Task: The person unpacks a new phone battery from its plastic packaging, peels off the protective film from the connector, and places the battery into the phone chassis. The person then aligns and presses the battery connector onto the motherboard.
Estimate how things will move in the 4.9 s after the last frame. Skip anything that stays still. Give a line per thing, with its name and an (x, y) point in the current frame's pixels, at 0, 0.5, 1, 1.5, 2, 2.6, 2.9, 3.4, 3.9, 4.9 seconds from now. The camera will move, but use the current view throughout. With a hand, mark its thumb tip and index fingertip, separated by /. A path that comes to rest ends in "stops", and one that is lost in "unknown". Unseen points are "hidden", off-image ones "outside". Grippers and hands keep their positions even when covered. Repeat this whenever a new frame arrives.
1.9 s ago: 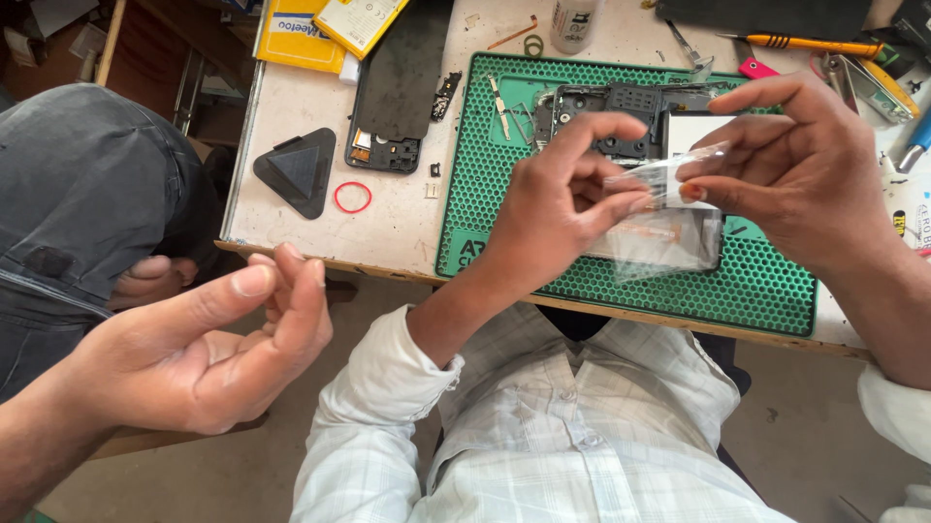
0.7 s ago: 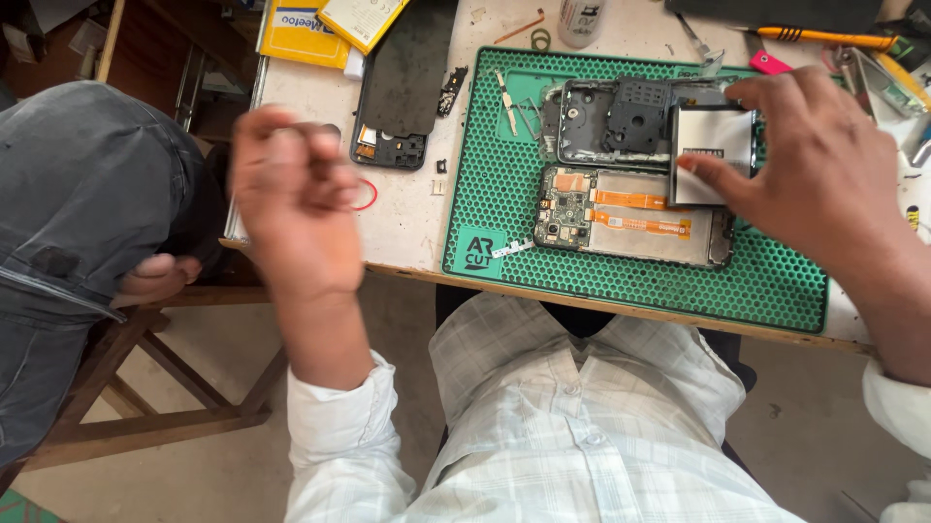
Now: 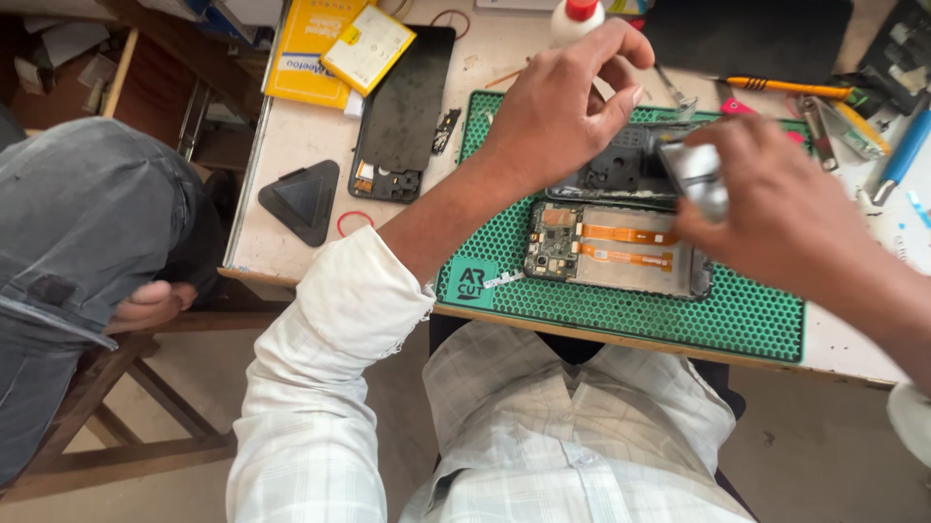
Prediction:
blue and white phone battery: (695, 174) (733, 129) (659, 166) (634, 181) (628, 186) (628, 176) (629, 178) (626, 192) (629, 191) (657, 182)
left hand: (628, 92)/(625, 68) (673, 84)/(676, 61) (667, 79)/(673, 82) (668, 99)/(662, 97) (671, 95)/(662, 94) (673, 98)/(661, 96) (671, 101)/(664, 99) (676, 113)/(668, 108) (677, 108)/(671, 103) (667, 110)/(661, 106)
right hand: (686, 210)/(701, 134) (787, 131)/(768, 79) (731, 113)/(709, 94) (710, 134)/(706, 114) (705, 143)/(699, 125) (688, 145)/(694, 116) (682, 144)/(700, 114) (690, 154)/(699, 135) (698, 149)/(700, 138) (718, 130)/(724, 106)

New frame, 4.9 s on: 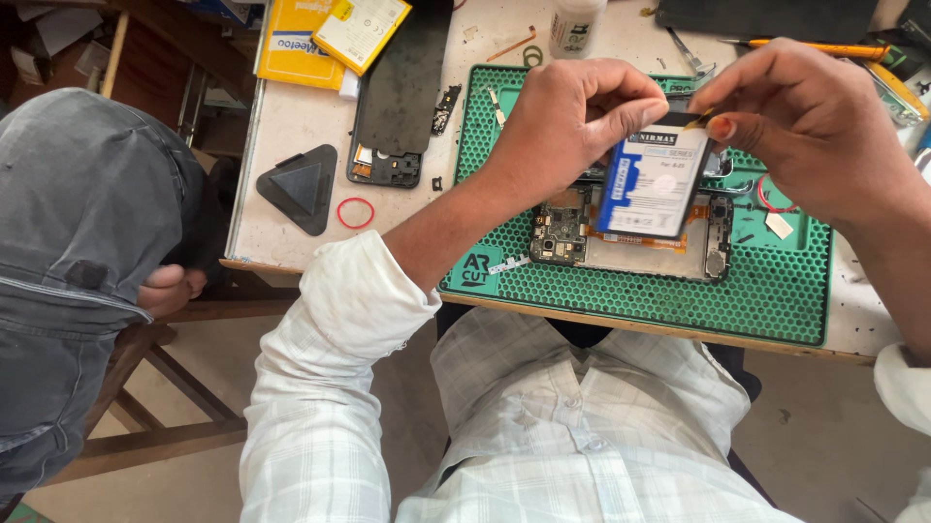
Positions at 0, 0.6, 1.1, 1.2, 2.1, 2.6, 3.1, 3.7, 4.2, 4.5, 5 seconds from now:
blue and white phone battery: (653, 177) (661, 210) (653, 217) (654, 216) (658, 225) (657, 228) stops
left hand: (661, 111)/(656, 107) (608, 192)/(614, 156) (610, 222)/(608, 163) (611, 222)/(609, 165) (628, 201)/(613, 178) (621, 197)/(618, 185) (617, 196)/(611, 187) (614, 203)/(609, 199) stops
right hand: (710, 127)/(716, 104) (678, 170)/(680, 145) (635, 212)/(646, 179) (630, 216)/(642, 183) (644, 201)/(646, 185) (646, 208)/(643, 188) (643, 204)/(638, 183) (656, 207)/(636, 192) (663, 192)/(649, 179) (663, 186)/(650, 174) (660, 176)/(660, 167)

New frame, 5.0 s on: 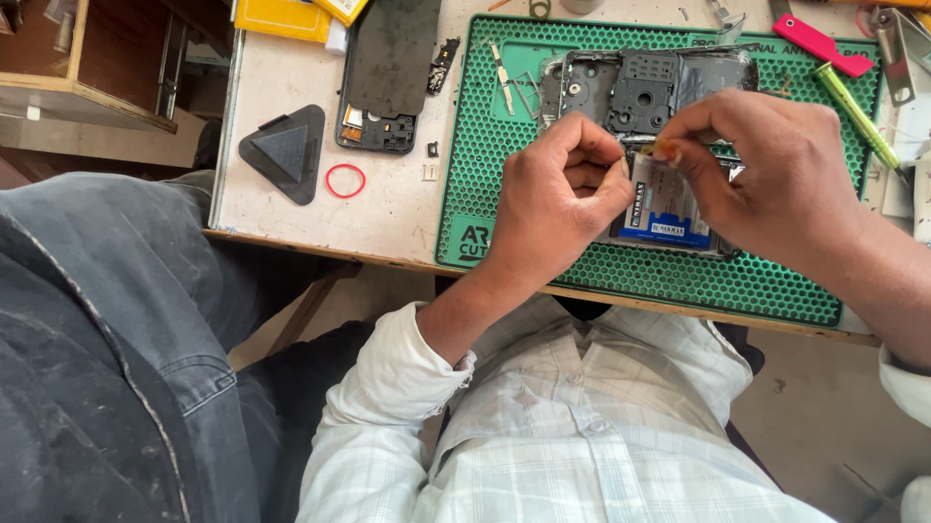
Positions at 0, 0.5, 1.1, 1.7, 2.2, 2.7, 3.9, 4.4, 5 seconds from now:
blue and white phone battery: (668, 200) (667, 199) (661, 197) (656, 196) (659, 200) (662, 189) (662, 176) (652, 179) (654, 183)
left hand: (626, 172)/(615, 163) (622, 166)/(612, 159) (620, 164)/(608, 160) (616, 167)/(605, 163) (620, 173)/(619, 145) (613, 161)/(622, 129) unknown
right hand: (679, 137)/(681, 127) (680, 161)/(685, 143) (651, 205)/(652, 185) (631, 247)/(638, 183) (641, 246)/(655, 184) (641, 234)/(658, 167) (632, 224)/(650, 157) (626, 225)/(642, 162) (624, 231)/(644, 167)

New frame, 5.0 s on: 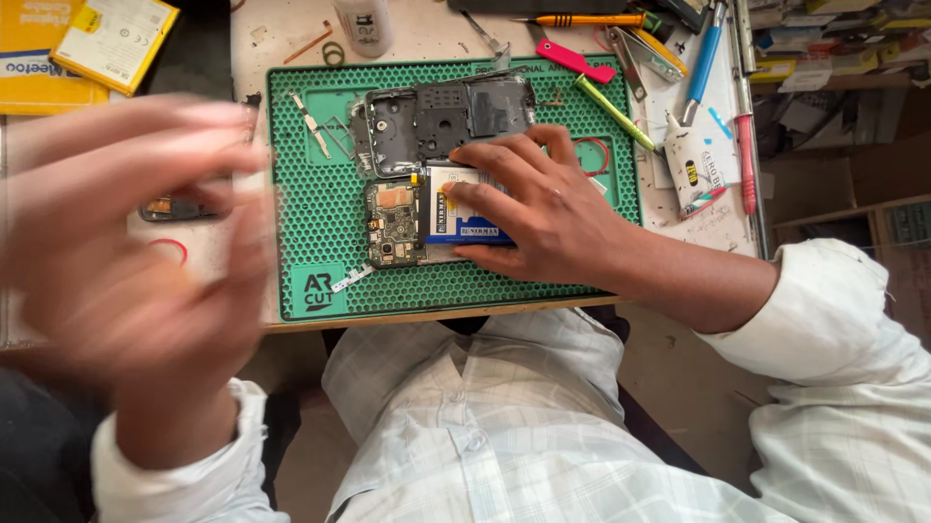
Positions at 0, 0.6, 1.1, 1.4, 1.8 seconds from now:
left hand: (333, 196)/(272, 139) (437, 251)/(417, 161) (435, 253)/(414, 156) (426, 253)/(410, 148) (438, 257)/(417, 155)

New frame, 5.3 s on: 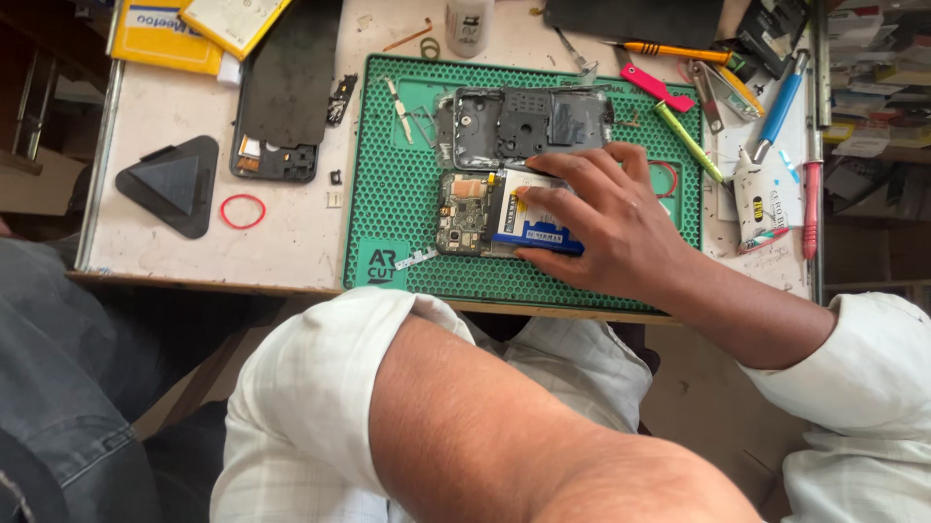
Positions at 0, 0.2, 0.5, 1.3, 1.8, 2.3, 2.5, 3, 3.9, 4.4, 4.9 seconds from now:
blue and white phone battery: (538, 212) (537, 214) (538, 211) (546, 207) (550, 210) (532, 267) (508, 259) (509, 259) (546, 259) (551, 262) (539, 259)
right hand: (523, 254)/(527, 195) (525, 254)/(527, 195) (522, 252)/(528, 194) (529, 252)/(537, 188) (539, 261)/(551, 194) (561, 198)/(563, 165) (563, 205)/(571, 188) (564, 201)/(580, 183) (568, 184)/(580, 189) (569, 198)/(581, 196) (581, 190)/(594, 186)

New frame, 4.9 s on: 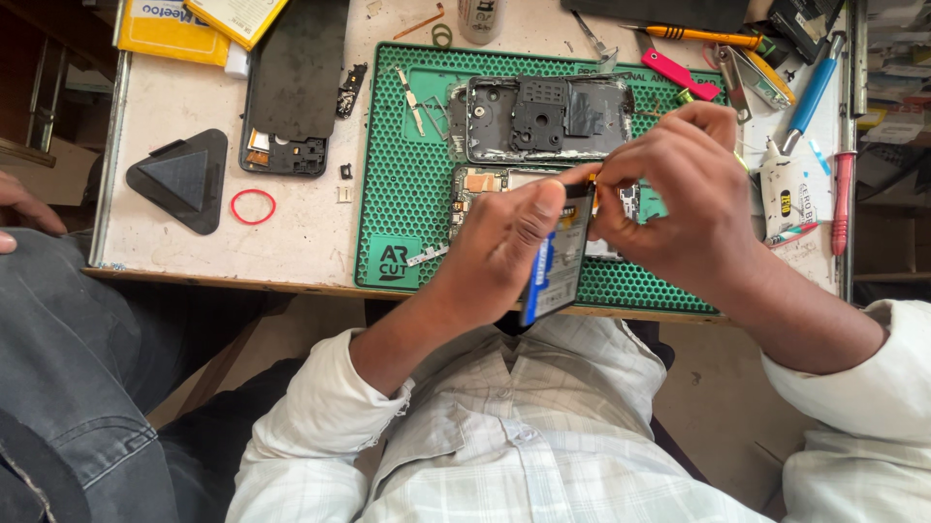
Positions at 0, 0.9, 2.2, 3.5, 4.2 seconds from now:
blue and white phone battery: (557, 254) (569, 214) (564, 237) (548, 253) (551, 252)
left hand: (558, 191)/(596, 168) (619, 268)/(586, 136) (575, 196)/(586, 148) (570, 183)/(567, 176) (582, 186)/(577, 175)
right hand: (601, 183)/(616, 179) (627, 171)/(608, 161) (599, 178)/(616, 167) (607, 189)/(593, 173) (600, 187)/(599, 174)

